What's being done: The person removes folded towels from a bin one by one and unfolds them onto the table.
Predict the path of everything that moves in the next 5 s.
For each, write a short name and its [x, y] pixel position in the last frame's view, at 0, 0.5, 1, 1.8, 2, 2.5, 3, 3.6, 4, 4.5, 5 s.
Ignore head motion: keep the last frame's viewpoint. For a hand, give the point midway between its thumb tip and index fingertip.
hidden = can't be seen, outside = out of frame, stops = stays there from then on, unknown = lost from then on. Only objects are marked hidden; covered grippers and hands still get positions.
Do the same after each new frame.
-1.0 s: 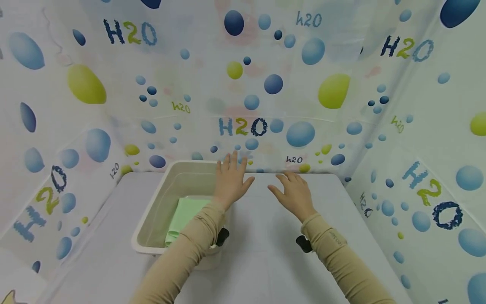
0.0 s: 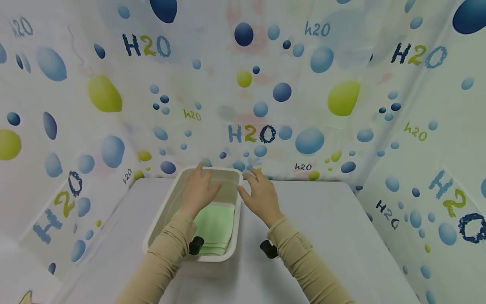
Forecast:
left hand: [210, 177] [187, 183] [180, 187] [173, 182] stops
right hand: [235, 181] [217, 185] [202, 185] [197, 195] [199, 194] [191, 194] [192, 195] [194, 202] [182, 209] [184, 208] [185, 205]

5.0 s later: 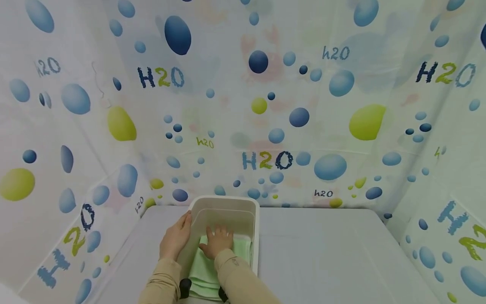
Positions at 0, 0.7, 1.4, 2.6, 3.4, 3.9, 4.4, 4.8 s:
light green towel: [216, 265] [216, 265] [216, 265] [224, 252] [222, 255] [221, 256] [215, 258] [213, 255]

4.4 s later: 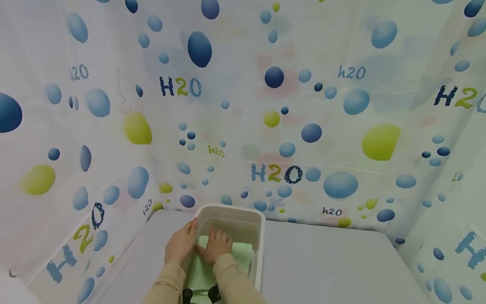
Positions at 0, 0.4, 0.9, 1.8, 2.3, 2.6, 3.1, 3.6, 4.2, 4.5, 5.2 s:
light green towel: [218, 268] [217, 264] [219, 256] [220, 249] [221, 248] [221, 240] [230, 237] [238, 238] [248, 229] [254, 228] [263, 231]
left hand: [191, 219] [190, 219] [186, 218] [187, 218] [190, 215] [190, 212] [205, 212] [211, 213] [216, 223] [219, 230] [212, 217]
right hand: [198, 237] [199, 230] [200, 233] [201, 230] [203, 231] [211, 226] [218, 216] [229, 215] [249, 202] [257, 199] [279, 198]

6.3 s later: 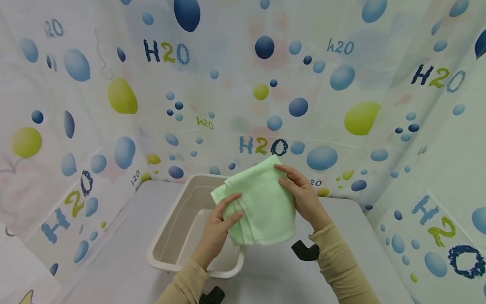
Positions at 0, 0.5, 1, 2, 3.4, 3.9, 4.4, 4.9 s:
light green towel: [257, 203] [270, 215] [270, 221] [296, 247] [286, 247] stops
left hand: [237, 203] [251, 207] [255, 208] [280, 229] [266, 234] [261, 238] [262, 235] [260, 244]
right hand: [270, 172] [271, 187] [266, 193] [305, 234] [295, 235] [296, 234] [298, 238] [293, 237]

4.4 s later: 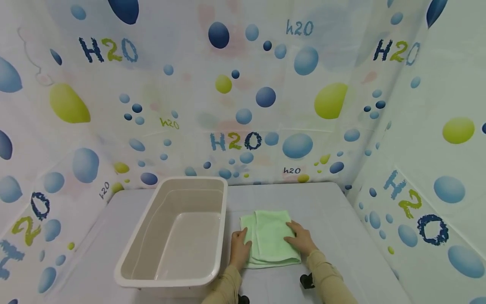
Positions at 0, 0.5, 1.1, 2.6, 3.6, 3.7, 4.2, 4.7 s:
light green towel: [270, 239] [268, 239] [268, 238] [278, 236] [287, 237] stops
left hand: [243, 233] [241, 242] [239, 245] unknown
right hand: [280, 230] [275, 231] [241, 232] [304, 225] [305, 223] [299, 220] [279, 220] [277, 222]

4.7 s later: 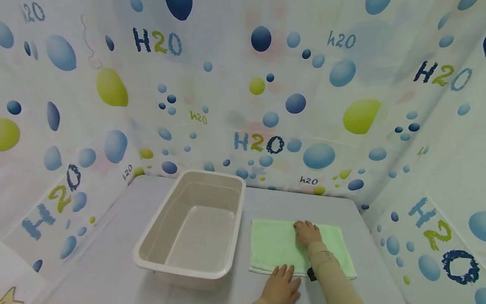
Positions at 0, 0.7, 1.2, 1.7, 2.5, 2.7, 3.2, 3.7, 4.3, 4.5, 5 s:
light green towel: [299, 248] [293, 246] [289, 248] stops
left hand: [294, 286] [278, 272] [260, 254] [264, 257] [265, 264] [262, 260] [260, 258] [258, 262] [255, 247] [253, 243] [253, 242]
right hand: [290, 230] [298, 231] [302, 240] [300, 242] [298, 241] [298, 244] [301, 253] [299, 252] [277, 242] [261, 237] [254, 235]

